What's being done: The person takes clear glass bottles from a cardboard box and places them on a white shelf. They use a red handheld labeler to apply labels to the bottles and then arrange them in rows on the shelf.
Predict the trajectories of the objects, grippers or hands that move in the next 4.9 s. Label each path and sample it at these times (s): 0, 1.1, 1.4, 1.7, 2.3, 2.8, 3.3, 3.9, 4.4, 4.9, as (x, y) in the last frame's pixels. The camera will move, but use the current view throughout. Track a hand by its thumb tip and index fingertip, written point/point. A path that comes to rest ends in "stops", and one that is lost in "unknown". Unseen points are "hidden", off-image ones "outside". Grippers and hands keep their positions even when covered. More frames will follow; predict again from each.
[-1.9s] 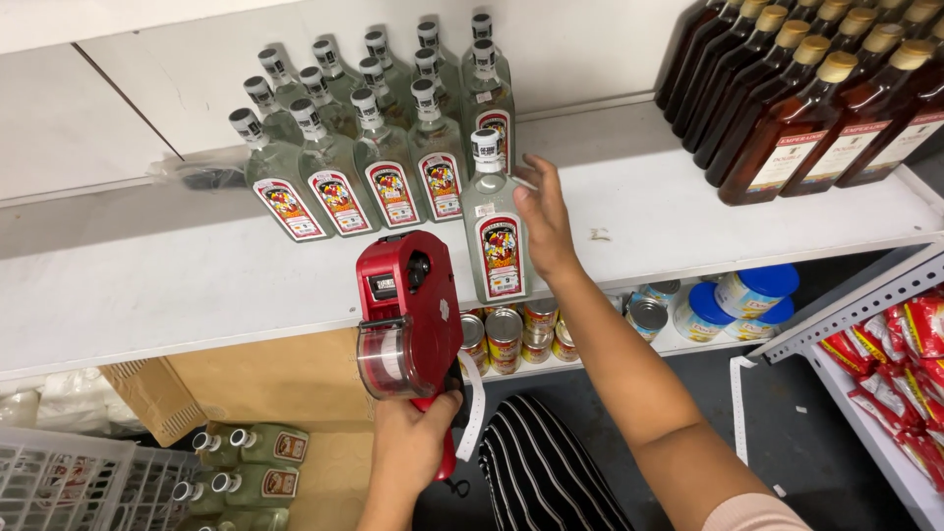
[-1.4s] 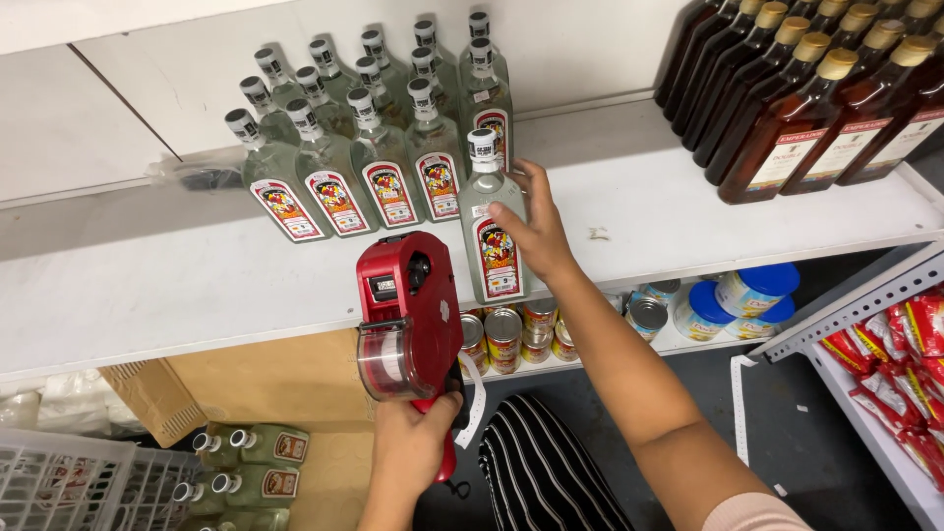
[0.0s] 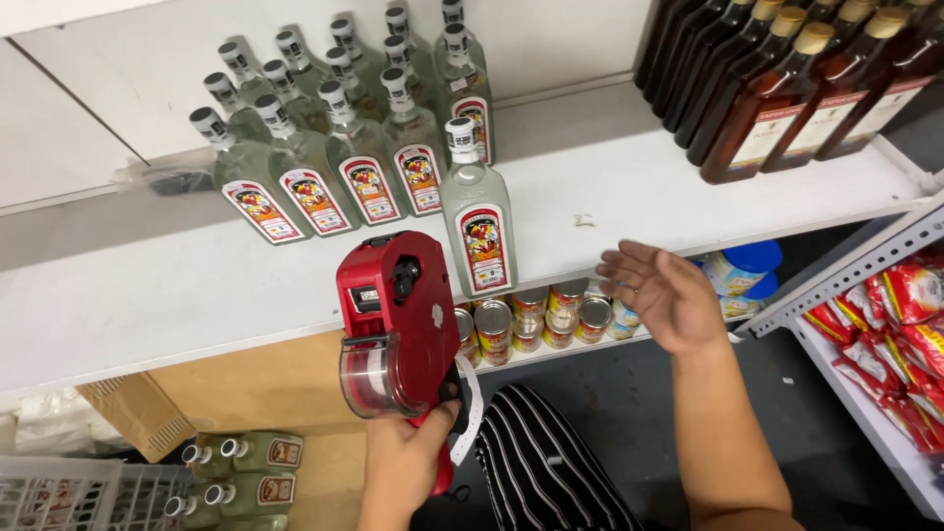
red handheld labeler: (398, 324) (447, 274) (461, 253) (467, 247) (470, 260) (428, 293) (404, 302) (393, 307) (351, 336) (176, 457)
clear glass bottle: (479, 224) (477, 208) (481, 203) (485, 205) (476, 198) (467, 210) (477, 194) (468, 150) (476, 140) (491, 139)
left hand: (448, 407)/(449, 394) (495, 349)/(489, 345) (501, 322)/(494, 320) (504, 321)/(499, 314) (508, 325)/(498, 318) (482, 352)/(473, 334) (460, 362)/(451, 343) (449, 367)/(439, 346) (420, 390)/(408, 370) (288, 482)/(266, 459)
right hand: (657, 257)/(619, 250) (506, 178)/(480, 172) (503, 176)/(478, 173) (503, 177)/(477, 173) (501, 180)/(479, 174) (489, 194)/(485, 173) (473, 207)/(503, 150) (466, 168)/(487, 102) (466, 177)/(521, 126) (402, 352)/(405, 350)

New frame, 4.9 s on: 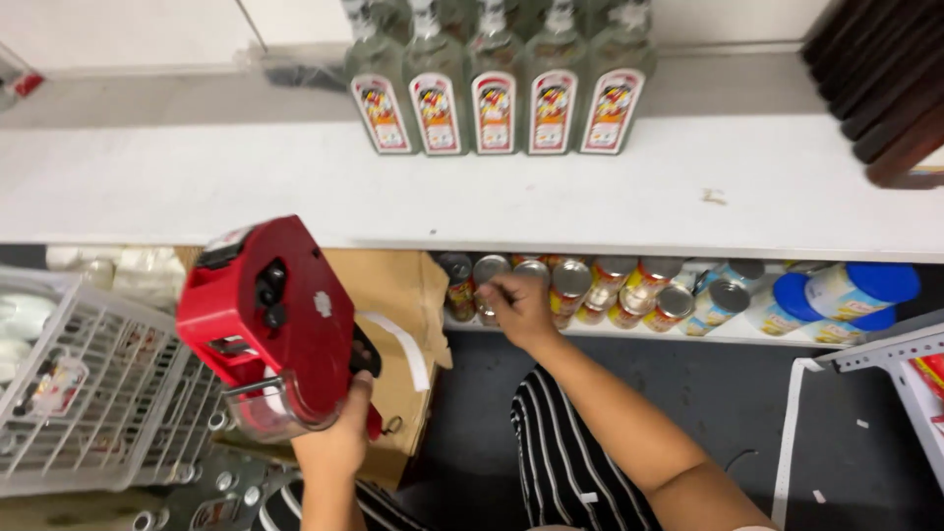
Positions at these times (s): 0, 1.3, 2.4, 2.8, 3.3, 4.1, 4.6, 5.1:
red handheld labeler: (273, 327) (194, 415) (344, 386) (459, 324) (532, 269) (620, 178) (620, 180) (614, 190)
clear glass bottle: hidden (334, 347) (560, 228) (636, 146) (621, 141) (640, 144) stops
left hand: (364, 378)/(348, 352) (286, 399)/(261, 383) (432, 425)/(414, 401) (524, 388)/(517, 364) (575, 344)/(563, 332) (641, 261)/(627, 249) (639, 261)/(624, 249) (637, 267)/(625, 259)
right hand: (481, 288)/(483, 288) (338, 354)/(325, 340) (584, 116)/(610, 110) (635, 41)/(657, 34) (641, 20)/(633, 28) (670, 9)/(619, 37) stops

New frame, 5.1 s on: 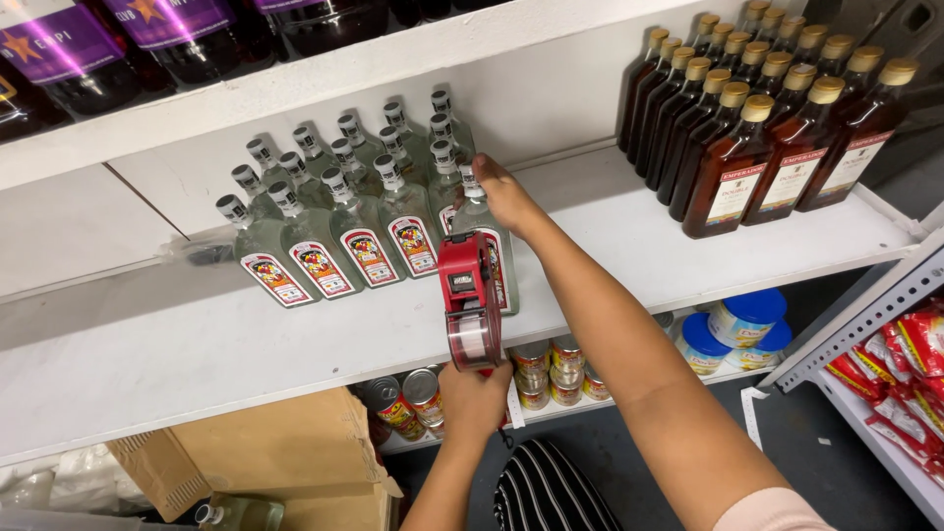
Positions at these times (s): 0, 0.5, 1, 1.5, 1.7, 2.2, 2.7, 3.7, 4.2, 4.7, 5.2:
red handheld labeler: (472, 299) (437, 329) (415, 325) (409, 333) (402, 340) (397, 366) (431, 376) (471, 357) (383, 418) (277, 492) outside
clear glass bottle: (494, 251) (482, 253) (484, 253) (486, 277) (487, 276) (487, 276) (494, 267) (503, 170) (492, 167) (492, 151) (492, 151)
left hand: (506, 361)/(499, 354) (483, 391)/(484, 372) (453, 399)/(469, 363) (449, 408)/(461, 374) (443, 414)/(451, 378) (425, 448)/(449, 406) (433, 478)/(479, 436) (482, 430)/(492, 393) unknown
right hand: (479, 155)/(457, 171) (475, 160)/(464, 163) (475, 164)/(470, 164) (484, 274)/(483, 228) (483, 315)/(478, 235) (485, 329)/(506, 223) (492, 317)/(527, 222) (501, 206)/(520, 142) (487, 194)/(506, 145) (472, 226)/(474, 195) (350, 463)/(343, 450)

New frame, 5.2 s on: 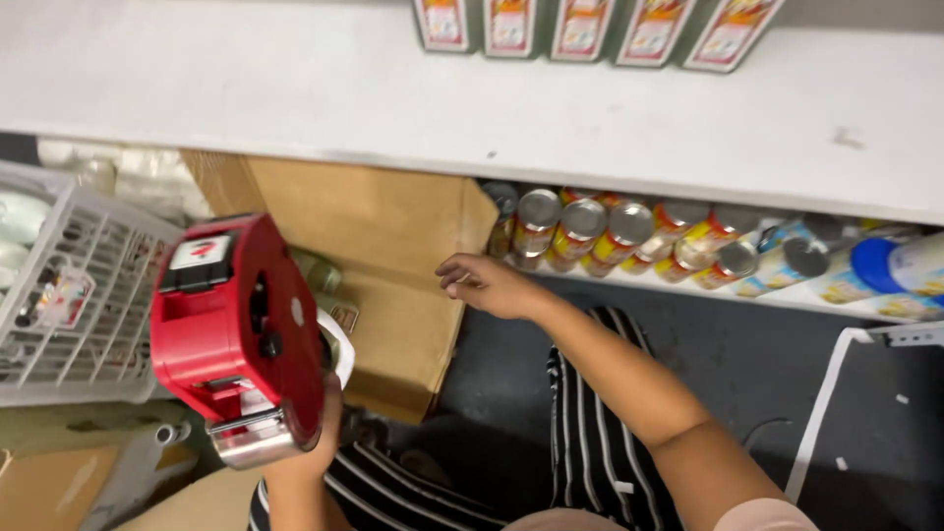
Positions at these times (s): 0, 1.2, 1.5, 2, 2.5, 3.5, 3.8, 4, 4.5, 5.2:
red handheld labeler: (243, 339) (207, 368) (183, 388) (348, 372) (495, 307) hidden hidden hidden hidden (563, 282)
clear glass bottle: hidden (366, 307) (405, 316) (569, 269) (893, 85) (851, 63) (847, 62) (845, 63) (845, 63) (830, 67)
left hand: (338, 384)/(318, 362) (317, 369)/(280, 348) (314, 385)/(269, 349) (434, 414)/(401, 366) (516, 417)/(517, 410) unknown
right hand: (448, 288)/(440, 272) (356, 310)/(347, 291) (381, 300)/(392, 276) (581, 190)/(590, 168) outside (846, 120)/(837, 108) (829, 119)/(834, 109) (828, 108)/(833, 107) (828, 121)/(831, 116) (810, 107)/(815, 101)

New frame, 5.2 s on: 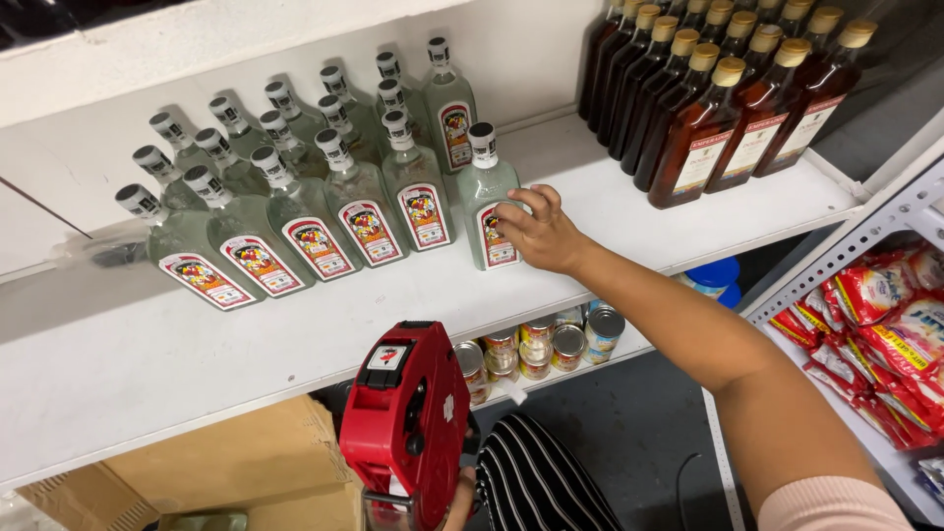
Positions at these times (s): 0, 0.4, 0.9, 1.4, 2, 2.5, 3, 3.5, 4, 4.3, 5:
red handheld labeler: (406, 423) (419, 410) (469, 349) (486, 302) (480, 246) (484, 227) (479, 227) (469, 185) (468, 225) (412, 230) (389, 281)
clear glass bottle: (491, 212) (501, 207) (501, 207) (501, 207) (496, 202) (501, 206) (495, 203) (490, 190) (494, 178) (487, 187) (475, 207)
left hand: (474, 477)/(443, 436) (480, 469)/(451, 430) (513, 412)/(505, 388) (522, 366)/(514, 362) (514, 315)/(508, 319) (519, 295)/(507, 305) (514, 291)/(505, 303) (497, 253)/(486, 268) (481, 289)/(474, 299) (419, 304)/(443, 298) (395, 371)/(440, 349)
right hand: (502, 233)/(500, 230) (560, 273)/(555, 269) (606, 430)/(599, 422) (523, 178)/(511, 142) (475, 136)/(462, 137) (478, 134)/(462, 141) (480, 132)/(464, 138) (484, 123)/(470, 132) (500, 121)/(483, 137) (491, 120)/(481, 133) (463, 162)/(472, 139)

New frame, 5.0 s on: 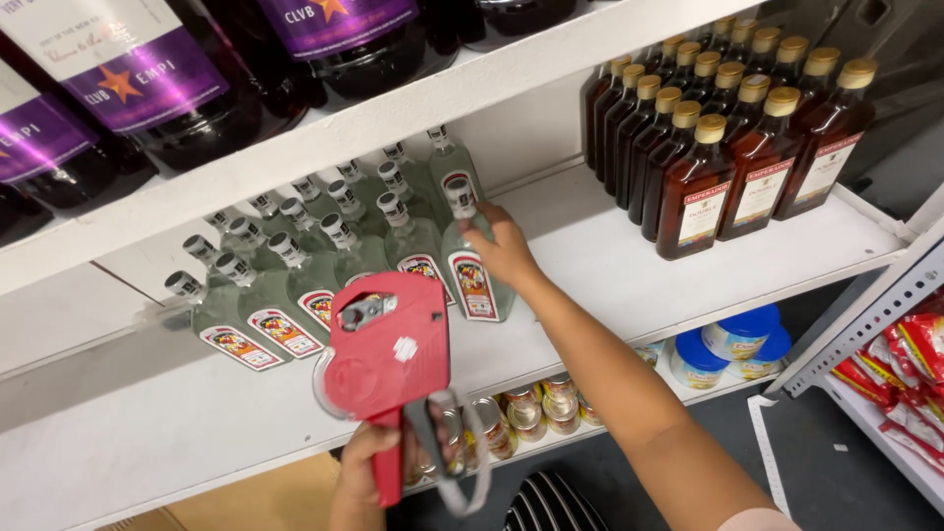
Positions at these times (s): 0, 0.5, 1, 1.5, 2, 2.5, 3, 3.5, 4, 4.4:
red handheld labeler: (385, 347) (475, 246) (454, 304) (383, 370) (379, 408) (372, 417) stops
clear glass bottle: (476, 267) (503, 256) (494, 250) (484, 283) (472, 279) stops
left hand: (386, 434)/(435, 410) (495, 313)/(483, 325) (465, 378)/(460, 378) (364, 461)/(413, 426) (354, 509)/(416, 466) (347, 526)/(408, 474) (339, 530)/(403, 482) outside/(404, 481) outside/(399, 484) outside/(397, 484)
right hand: (462, 226)/(473, 202) (492, 193)/(482, 200) (493, 193)/(486, 204) (477, 246)/(482, 225) (446, 363)/(450, 343) (443, 373)/(443, 366) (444, 371)/(447, 366) (449, 378)/(454, 369) stops

